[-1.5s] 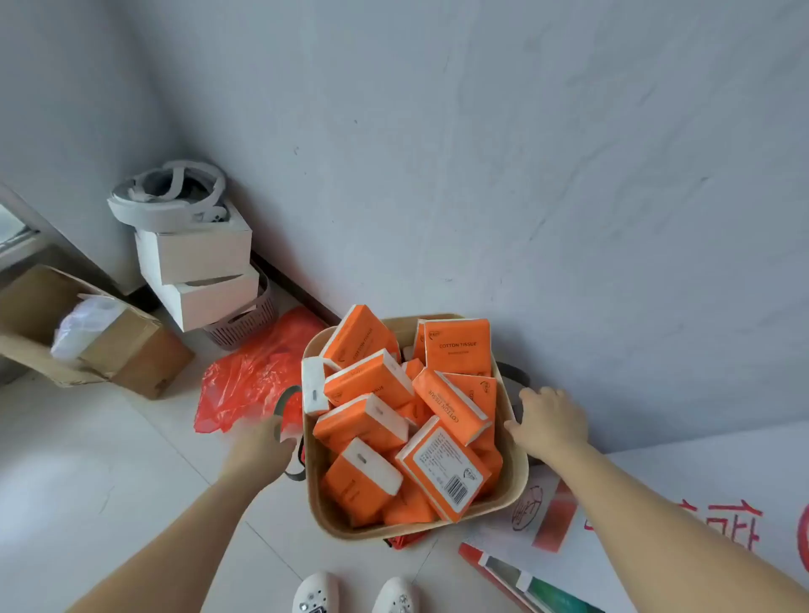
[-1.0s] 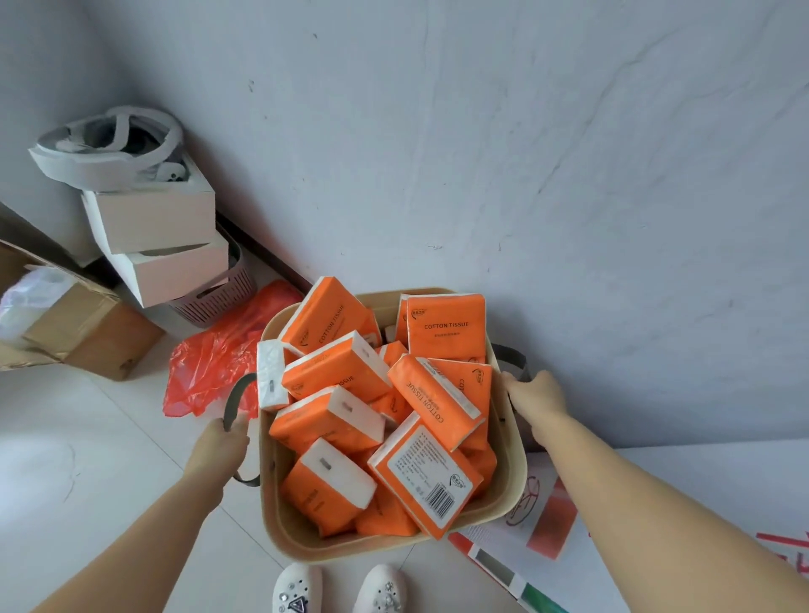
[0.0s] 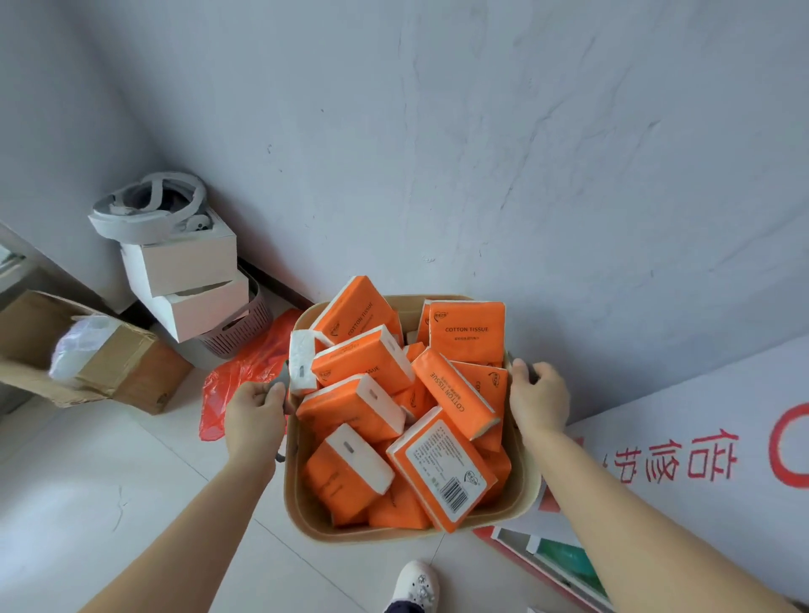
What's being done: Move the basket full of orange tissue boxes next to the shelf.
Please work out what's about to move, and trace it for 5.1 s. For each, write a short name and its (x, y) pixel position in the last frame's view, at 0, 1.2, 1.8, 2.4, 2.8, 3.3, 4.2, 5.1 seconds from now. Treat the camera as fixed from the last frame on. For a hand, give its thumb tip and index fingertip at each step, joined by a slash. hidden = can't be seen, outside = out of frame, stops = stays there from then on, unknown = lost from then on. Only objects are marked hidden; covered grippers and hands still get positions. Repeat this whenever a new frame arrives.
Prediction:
beige basket with handles: (411, 421) outside hidden hidden hidden hidden hidden hidden
left hand: (276, 381)/(281, 387) outside unknown

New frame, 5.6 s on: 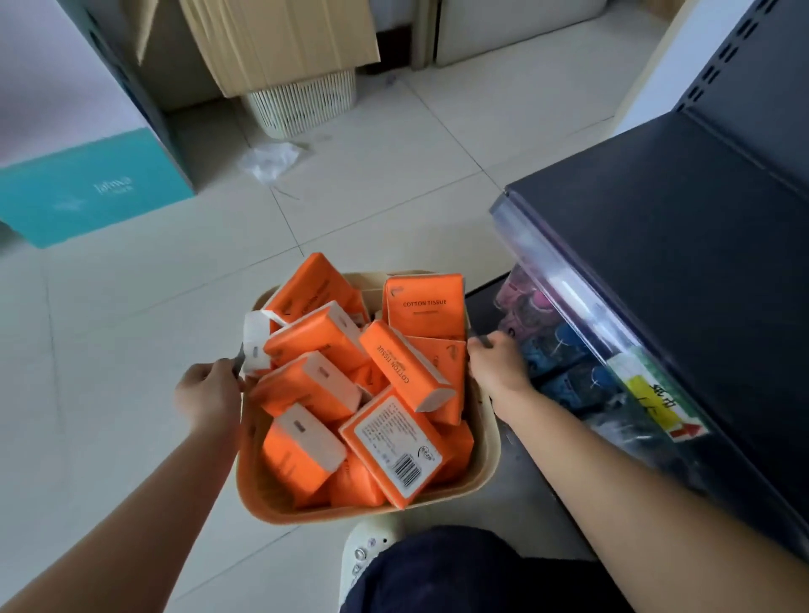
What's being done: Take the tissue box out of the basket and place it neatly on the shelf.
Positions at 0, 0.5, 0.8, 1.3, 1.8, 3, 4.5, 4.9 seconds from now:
beige basket with handles: (368, 399) (380, 387) (372, 381) stops
orange tissue pack: (406, 365) (406, 365) (406, 365) (439, 362) (572, 323) outside outside outside
orange tissue pack: (396, 445) (396, 445) (396, 445) (407, 458) (445, 413) (696, 332) outside outside
left hand: (232, 368)/(238, 372) (259, 372)/(257, 387) (296, 363)/(262, 346) (404, 445)/(389, 390) (439, 407)/(414, 372) (664, 301)/(652, 274) (767, 197)/outside (799, 183)/outside
right hand: (472, 337)/(469, 346) (454, 351)/(465, 354) (389, 413)/(430, 341) (474, 381)/(469, 352) (649, 349)/(690, 317) outside outside outside

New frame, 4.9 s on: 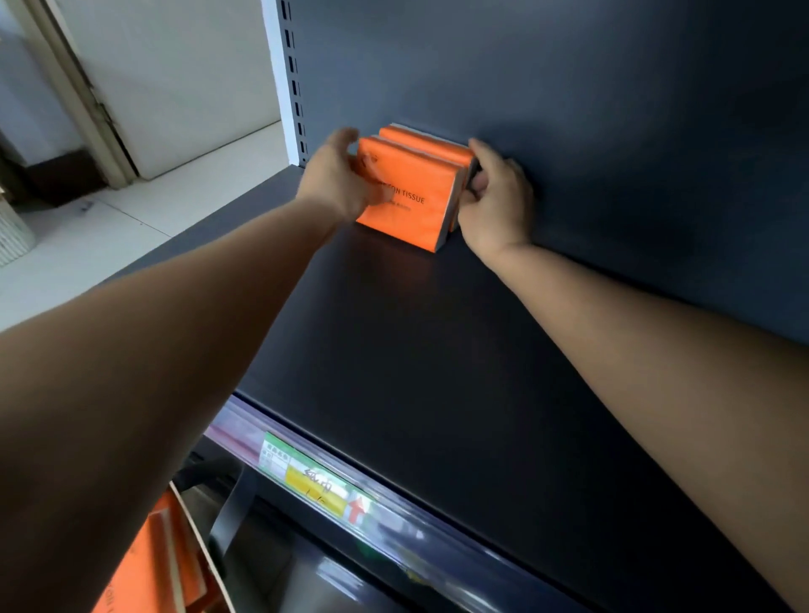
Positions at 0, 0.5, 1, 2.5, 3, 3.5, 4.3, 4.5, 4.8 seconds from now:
orange tissue pack: (407, 193) (404, 177) stops
orange tissue pack: hidden hidden hidden (72, 590) (95, 517) (231, 290) (389, 209) (393, 195) (393, 184)
orange tissue pack: hidden hidden hidden hidden outside outside (305, 283) (332, 255) (363, 231)
left hand: (383, 198)/(365, 140) (365, 215)/(349, 174) (35, 421)/(53, 351) outside/(56, 516) outside/(107, 564) outside (286, 268)/(285, 218) (308, 247)/(306, 201) (323, 232)/(313, 159)
right hand: (472, 193)/(474, 140) (479, 210)/(489, 144) (173, 476)/(169, 427) (75, 599)/(114, 524) (118, 531)/(147, 462) (258, 322)/(308, 235) (406, 234)/(436, 200) (417, 223)/(446, 190) (432, 233)/(445, 183)

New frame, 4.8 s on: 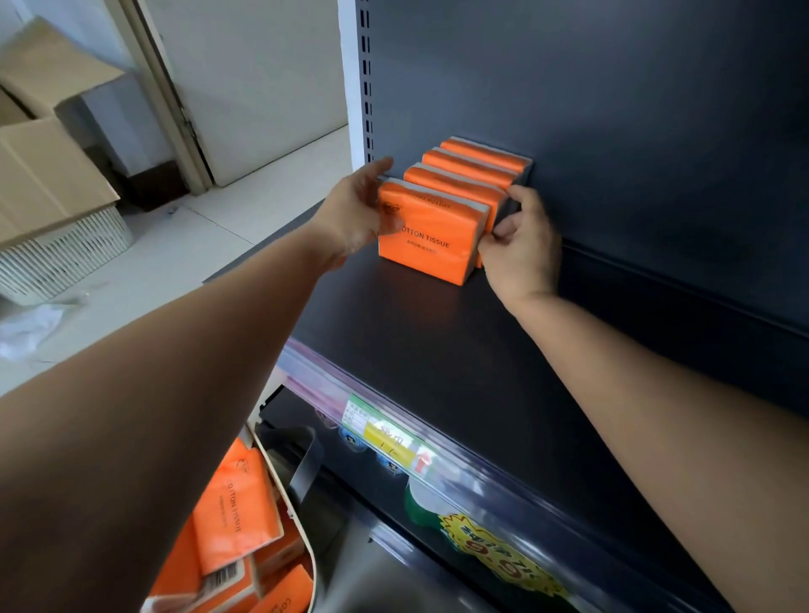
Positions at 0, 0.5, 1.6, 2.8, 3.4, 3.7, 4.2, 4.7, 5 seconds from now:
orange tissue pack: hidden hidden (57, 584) (136, 446) (411, 257) (421, 244) (419, 232) stops
orange tissue pack: hidden hidden hidden (41, 491) (265, 291) (339, 286) (390, 280) (393, 276) (394, 263)
left hand: (393, 233)/(386, 170) (392, 244)/(380, 189) (28, 612)/(24, 535) (9, 500)/(34, 440) (215, 288)/(261, 229) (296, 267)/(343, 222) (353, 280)/(375, 208) (357, 282)/(328, 186) (259, 349)/(259, 296)
right hand: (488, 234)/(501, 190) (513, 235)/(534, 174) outside/(135, 559) (135, 458)/(177, 401) (425, 275)/(449, 231) (437, 273)/(461, 228) (454, 271)/(465, 218) (478, 286)/(497, 202) (315, 369)/(309, 287)

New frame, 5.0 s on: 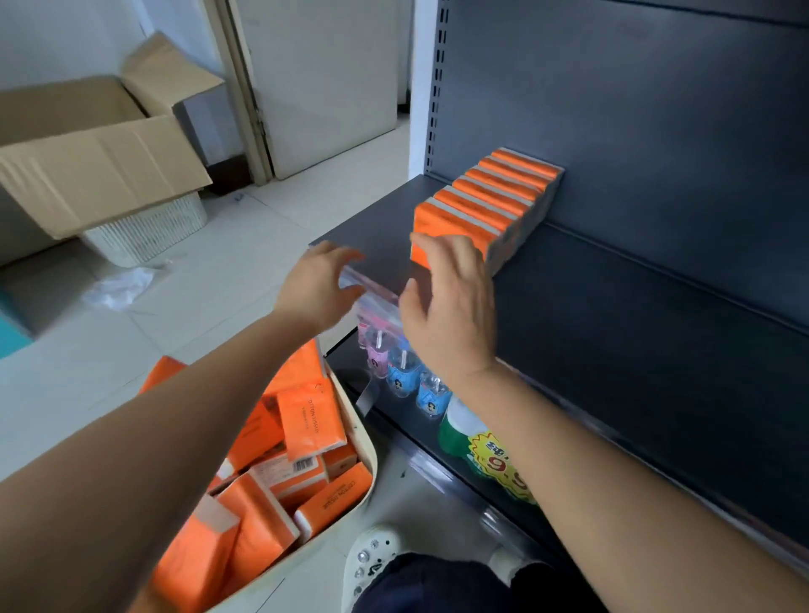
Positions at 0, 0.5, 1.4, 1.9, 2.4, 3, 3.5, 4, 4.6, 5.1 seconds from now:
orange tissue pack: (196, 551) (194, 558) (279, 423) (324, 313) (439, 248) (447, 240) (435, 240) stops
orange tissue pack: (257, 525) (257, 525) (253, 531) (272, 419) (392, 297) (419, 268) (417, 275) stops
orange tissue pack: hidden hidden hidden hidden hidden hidden hidden hidden (291, 484) (314, 410)
left hand: (360, 286)/(360, 251) (173, 525)/(213, 468) (252, 522)/(267, 459) (259, 422)/(263, 385) (372, 292)/(381, 257) (397, 264)/(410, 229) (387, 278)/(378, 213) (276, 484)/(282, 440) (274, 463)/(288, 449) (288, 443)/(296, 420)
right hand: (414, 286)/(415, 236) (244, 485)/(244, 443) (284, 416)/(300, 381) (336, 326)/(354, 288) (459, 266)/(466, 235) (471, 270)/(482, 230) (467, 268)/(471, 213) (292, 460)/(296, 438) (319, 465)/(311, 430) (326, 423)/(339, 407)

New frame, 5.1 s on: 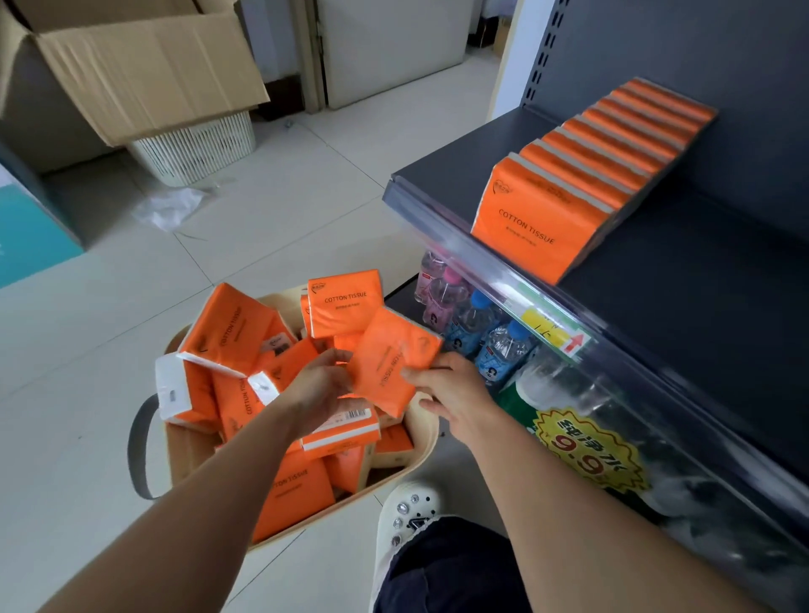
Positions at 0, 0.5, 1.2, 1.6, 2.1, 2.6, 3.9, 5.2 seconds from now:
orange tissue pack: (394, 360) (428, 375) (517, 291) (788, 186) (735, 165) (738, 156) (733, 141) (733, 141)
orange tissue pack: hidden (361, 371) (482, 391) (725, 258) (708, 212) (718, 199) (712, 185) (712, 185)
left hand: (352, 389)/(362, 367) (387, 374)/(347, 350) (505, 385)/(492, 337) (732, 251)/(754, 188) (716, 183)/(751, 127) (713, 149)/(737, 130) (664, 206)/(683, 151) (289, 365)/(267, 362)
right hand: (398, 374)/(411, 359) (451, 345)/(454, 355) (575, 322)/(574, 254) outside (796, 183)/outside (802, 190)/outside (752, 272)/(791, 217) (313, 428)/(322, 401)

